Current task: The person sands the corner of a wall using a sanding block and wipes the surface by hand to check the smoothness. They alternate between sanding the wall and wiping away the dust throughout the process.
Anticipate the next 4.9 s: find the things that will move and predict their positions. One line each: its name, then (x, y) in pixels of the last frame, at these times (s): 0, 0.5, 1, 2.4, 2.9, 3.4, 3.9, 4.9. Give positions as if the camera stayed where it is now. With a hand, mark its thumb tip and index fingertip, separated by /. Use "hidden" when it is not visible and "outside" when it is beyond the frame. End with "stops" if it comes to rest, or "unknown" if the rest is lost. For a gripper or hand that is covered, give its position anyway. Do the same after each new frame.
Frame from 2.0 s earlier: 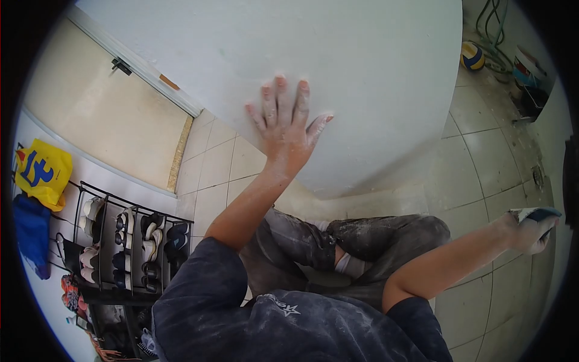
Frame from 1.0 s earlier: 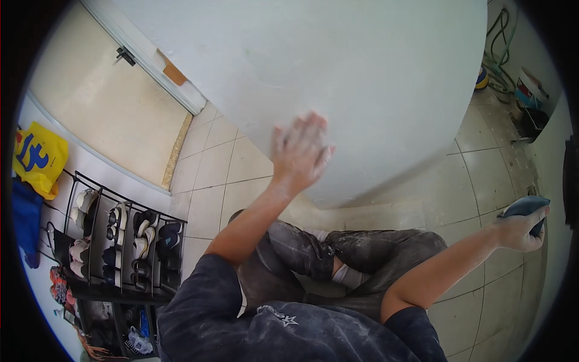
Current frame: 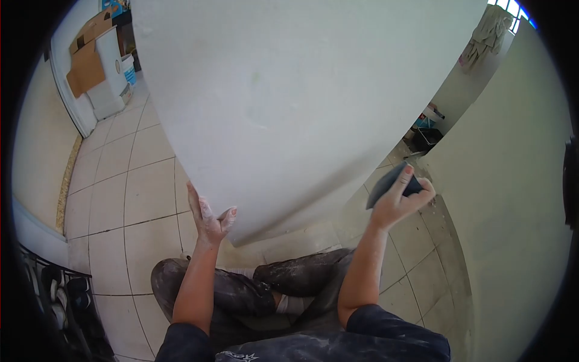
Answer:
dark sanding block with sandpaper: (391, 184) (323, 117) (312, 139) (306, 164) (302, 179) (308, 190) (302, 201) (302, 200)
left hand: (230, 209)/(199, 198) (232, 207)/(200, 196) (232, 206)/(203, 194) (230, 209)/(203, 194) (227, 209)/(208, 196) (228, 208)/(210, 196) (228, 208)/(207, 196) (229, 208)/(184, 191)
right hand: (408, 169)/(415, 181) (325, 98)/(346, 116) (317, 121)/(336, 131) (317, 142)/(325, 158) (307, 163)/(326, 166) (318, 175)/(327, 184) (308, 190)/(321, 195) (325, 194)/(318, 197)

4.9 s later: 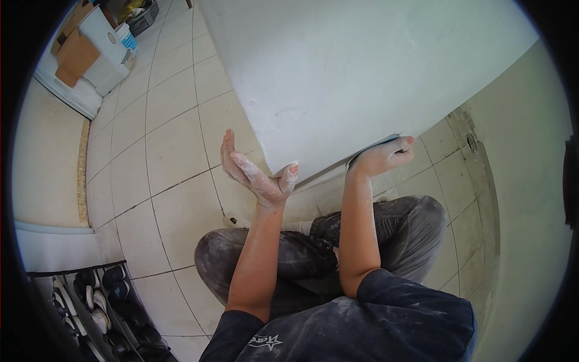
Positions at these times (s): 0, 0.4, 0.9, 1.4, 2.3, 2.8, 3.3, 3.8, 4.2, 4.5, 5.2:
dark sanding block with sandpaper: (378, 145) (378, 146) (383, 135) (386, 134) (472, 152) (444, 155) (451, 168) (452, 172) (451, 174) (447, 172) (451, 177)
left hand: (297, 164)/(229, 152) (298, 163)/(232, 144) (296, 164)/(236, 134) (296, 162)/(237, 129) (293, 161)/(224, 135) (353, 172)/(353, 147) (469, 91)/(486, 25) (422, 128)/(444, 94) (387, 151)/(421, 136) (488, 87)/(527, 55) unknown
right hand: (408, 139)/(395, 141) (411, 138)/(396, 137) (415, 130)/(404, 125) (425, 128)/(407, 121) (494, 154)/(481, 150) (467, 156)/(454, 151) (472, 161)/(462, 152) (474, 160)/(462, 164) (472, 161)/(461, 164) (470, 158)/(459, 162) (473, 164)/(464, 166)

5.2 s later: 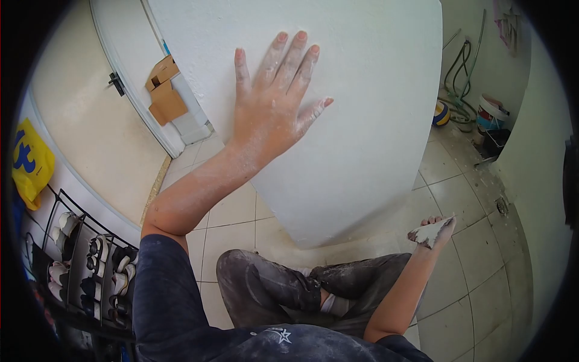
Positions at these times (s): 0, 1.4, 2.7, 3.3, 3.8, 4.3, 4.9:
dark sanding block with sandpaper: (431, 232) outside (332, 82) (313, 3) (328, 34) (335, 23) (322, 28)
left hand: (329, 118)/(327, 63) (281, 203)/(252, 179) (282, 201)/(255, 178) (284, 202)/(256, 179) (284, 203)/(254, 179) stops
right hand: (455, 216)/(444, 219) outside (305, 44)/(334, 49) outside (302, 22)/outside (306, 16)/outside (293, 15)/(333, 16)

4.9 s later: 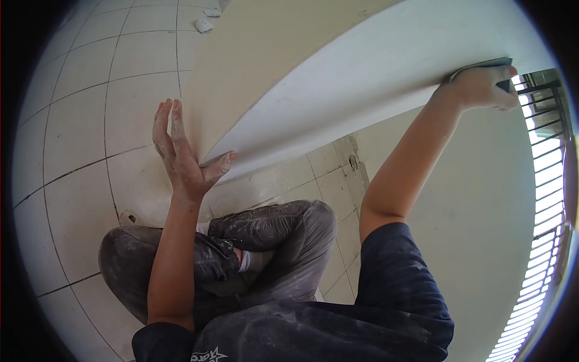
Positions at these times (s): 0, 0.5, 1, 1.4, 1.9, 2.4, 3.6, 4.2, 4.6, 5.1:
dark sanding block with sandpaper: (484, 71) (486, 70) (455, 83) (464, 85) (374, 156) (336, 152) (360, 155) (360, 156) (358, 151) (449, 79)
left hand: (240, 151)/(178, 103) (236, 148)/(178, 105) (238, 150)/(178, 104) (238, 150)/(181, 104) (236, 150)/(184, 109) (340, 142)/(386, 114) (435, 88)/(485, 68) (288, 195)/(297, 175) (230, 181)/(216, 172) (196, 167)/(182, 160)
right hand: (506, 72)/(491, 76) (503, 70)/(496, 75) (480, 80)/(469, 84) (482, 84)/(473, 89) (400, 156)/(387, 150) (356, 149)/(346, 132) (379, 145)/(377, 133) (384, 143)/(374, 141) (387, 141)/(382, 144) (460, 56)/(468, 88)

